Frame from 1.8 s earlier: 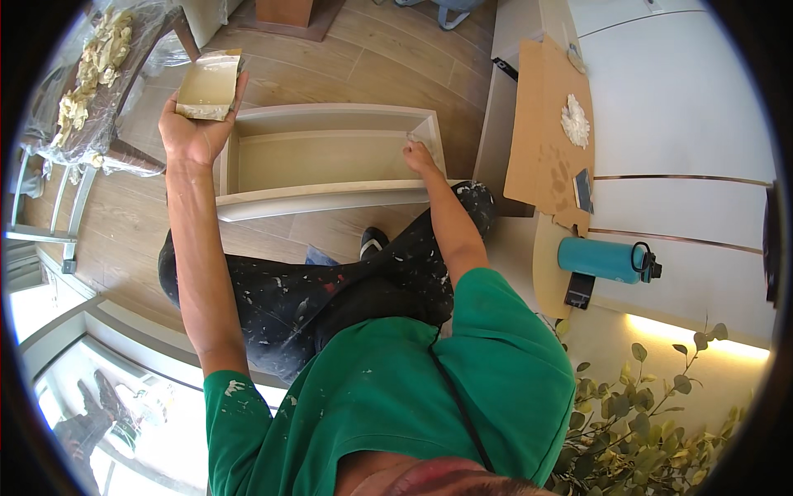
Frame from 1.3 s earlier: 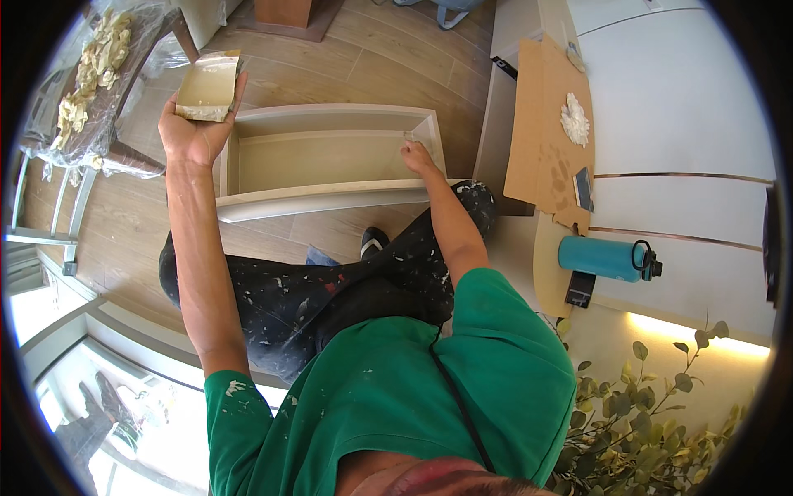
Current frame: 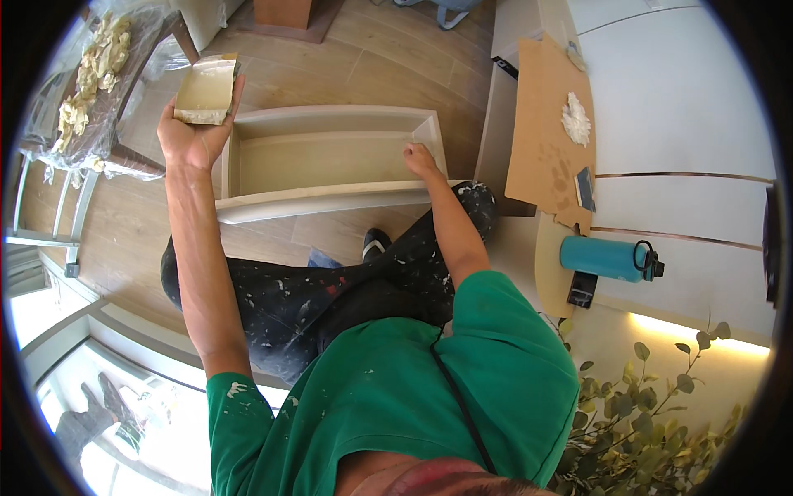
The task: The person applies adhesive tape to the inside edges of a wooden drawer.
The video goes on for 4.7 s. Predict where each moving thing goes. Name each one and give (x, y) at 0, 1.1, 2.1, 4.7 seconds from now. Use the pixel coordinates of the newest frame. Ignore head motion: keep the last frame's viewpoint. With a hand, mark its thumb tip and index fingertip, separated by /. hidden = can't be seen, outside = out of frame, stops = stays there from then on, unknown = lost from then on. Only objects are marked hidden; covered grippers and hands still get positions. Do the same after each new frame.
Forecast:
small square paint tray: (206, 91) (206, 93) (311, 91) (564, 185)
thin red paintbrush: (409, 145) (410, 140) (582, 146) (557, 236)
left hand: (189, 96)/(208, 68) (187, 98)/(206, 71) (281, 76)/(311, 66) (285, 84)/(286, 71)
right hand: (405, 151)/(404, 151) (401, 150)/(404, 144) (549, 198)/(550, 178) (548, 257)/(552, 255)

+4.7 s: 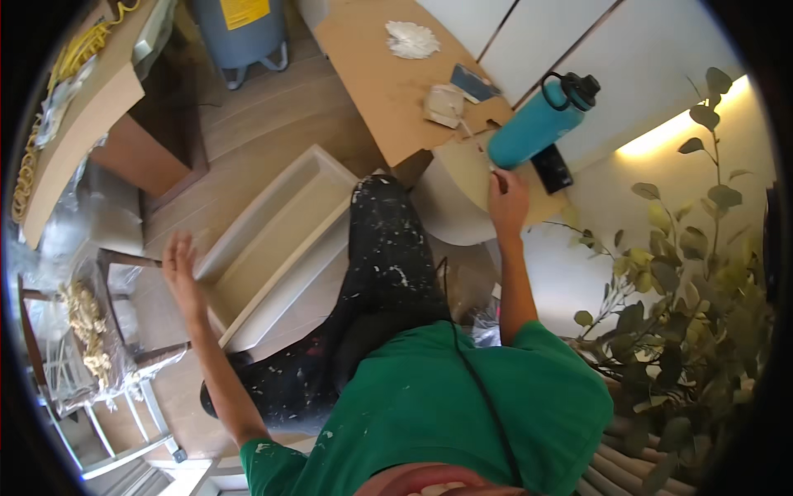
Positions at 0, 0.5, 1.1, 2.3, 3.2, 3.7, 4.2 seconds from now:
left hand: (180, 246)/(179, 232) (165, 247)/(163, 233) (125, 286)/(124, 271) (129, 302)/(129, 288) (136, 293)/(136, 279) (140, 285)/(140, 272) (147, 277)/(146, 263)
right hand: (495, 178)/(498, 172) (502, 176)/(513, 168) (306, 181)/(311, 179) (334, 196)/(337, 168) (333, 194)/(336, 169) (327, 198)/(332, 179) (323, 197)/(328, 177)

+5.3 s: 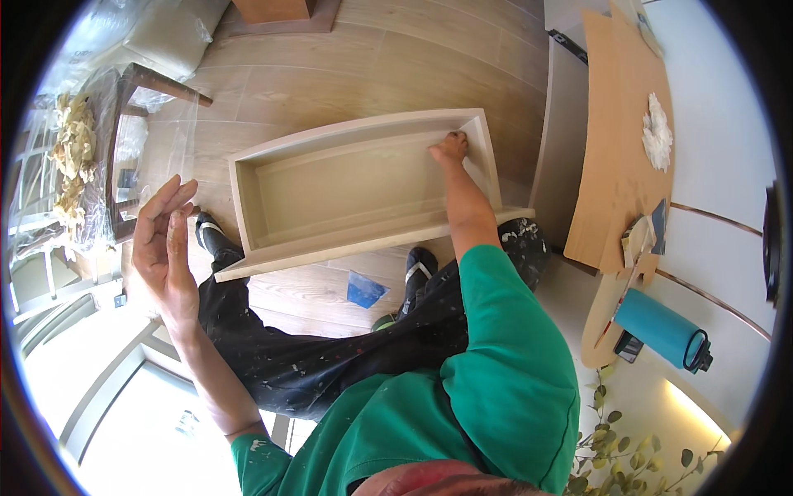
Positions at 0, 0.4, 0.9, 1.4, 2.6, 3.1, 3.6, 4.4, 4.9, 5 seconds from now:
strip of beige masking tape: (349, 144) (349, 144) (331, 156) (329, 161) outside (285, 489) outside (45, 181) (76, 126) (65, 153)
left hand: (176, 214)/(174, 180) (178, 217)/(175, 181) (198, 232)/(191, 195) (186, 218)/(179, 183) outside/(431, 494) (228, 303)/(210, 280) (323, 315)/(331, 296) (43, 210)/(43, 204) (83, 121)/(75, 123) (55, 165)/(54, 170)
right hand: (430, 148)/(451, 134) (428, 147)/(438, 138) (427, 150)/(443, 138) (419, 157)/(426, 149) unknown

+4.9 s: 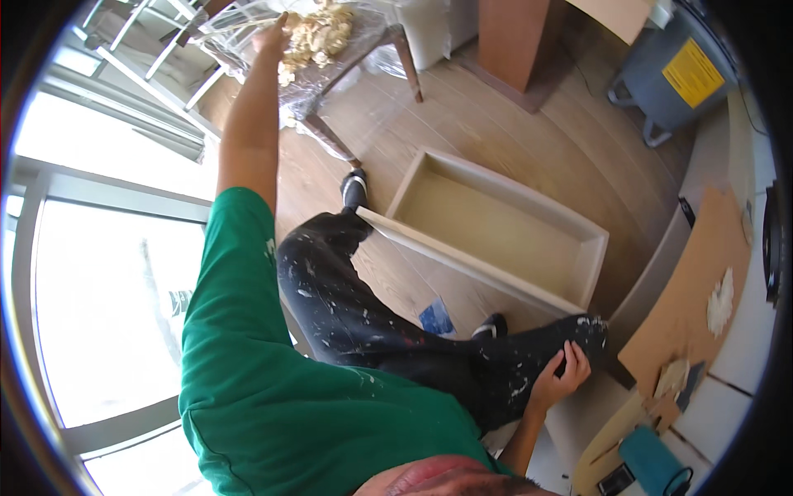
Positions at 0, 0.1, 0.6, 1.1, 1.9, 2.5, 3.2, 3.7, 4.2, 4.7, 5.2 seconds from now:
strip of beige masking tape: (290, 24) (268, 33) (277, 38) hidden hidden hidden hidden hidden hidden hidden hidden
strip of beige masking tape: (473, 242) (473, 242) (473, 242) (473, 242) (473, 242) (472, 242) (491, 241) (444, 204) (612, 335) (453, 257) (482, 316)
left hand: (305, 25)/(294, 20) (265, 31)/(256, 34) (259, 28)/(267, 25) (249, 38)/(238, 36) (353, 130)/(376, 122) (340, 123)/(358, 114) (355, 116)/(372, 107) (428, 158)/(434, 130) (447, 281)/(496, 236) (492, 249)/(500, 134) (472, 322)/(479, 307)
right hand: (566, 355)/(572, 346) (559, 350)/(565, 341) (564, 351)/(569, 342) (560, 348)/(566, 339) (553, 287)/(556, 287) (554, 291)/(556, 287) (529, 238)/(535, 243) (580, 143)/(573, 157) unknown

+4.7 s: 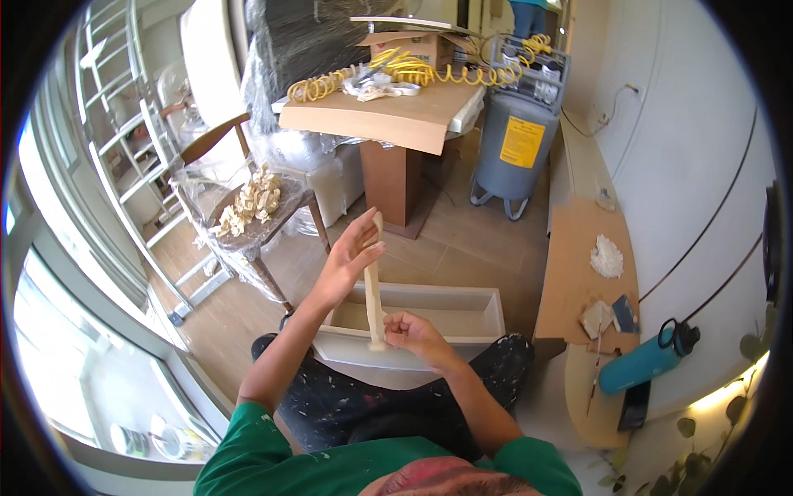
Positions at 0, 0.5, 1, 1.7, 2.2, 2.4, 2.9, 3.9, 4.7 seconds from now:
strip of beige masking tape: (373, 285) (407, 332) (418, 334) (373, 331) (369, 312) (368, 321) (360, 339) (248, 247) (216, 220)
left hand: (380, 249)/(374, 214) (403, 340)/(405, 332) (395, 338)/(401, 321) (393, 343)/(387, 316) (351, 341)/(364, 330) (355, 340)/(360, 326) (387, 362)/(374, 330) (237, 246)/(241, 246) (238, 225)/(225, 223)
right hand: (391, 332)/(384, 324) (418, 333)/(416, 330) (426, 344)/(429, 341) (405, 351)/(409, 342) (432, 331)/(436, 330) (428, 339)/(430, 338) (394, 360)/(396, 354) (487, 348)/(491, 341) (486, 363)/(487, 357)

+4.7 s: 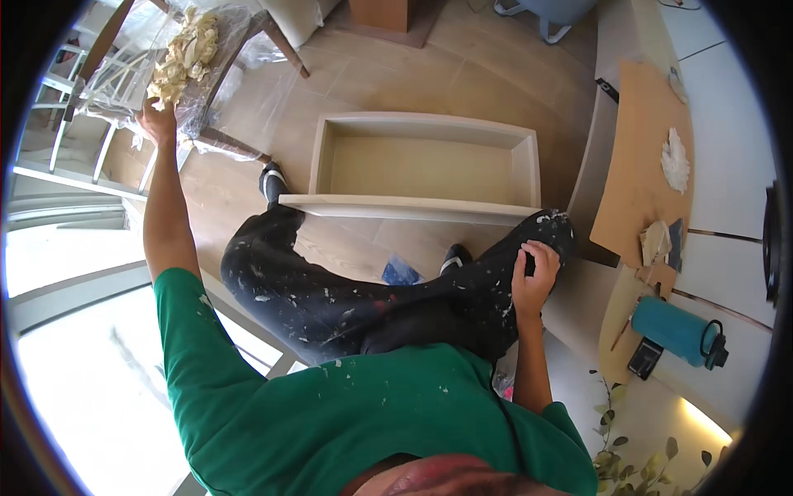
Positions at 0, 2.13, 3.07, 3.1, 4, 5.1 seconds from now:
roll of masking tape: hidden hidden hidden hidden (472, 294) (578, 323)
left hand: (176, 94)/(161, 101) (223, 245)/(236, 229) (231, 275)/(212, 263) (229, 278)/(211, 266) (225, 247)/(204, 236) (438, 259)/(437, 219)
right hand: (525, 253)/(528, 247) (520, 293)/(495, 283) (519, 293)/(554, 279) (518, 291)/(553, 276) (458, 302)/(468, 293) (583, 330)/(597, 316)

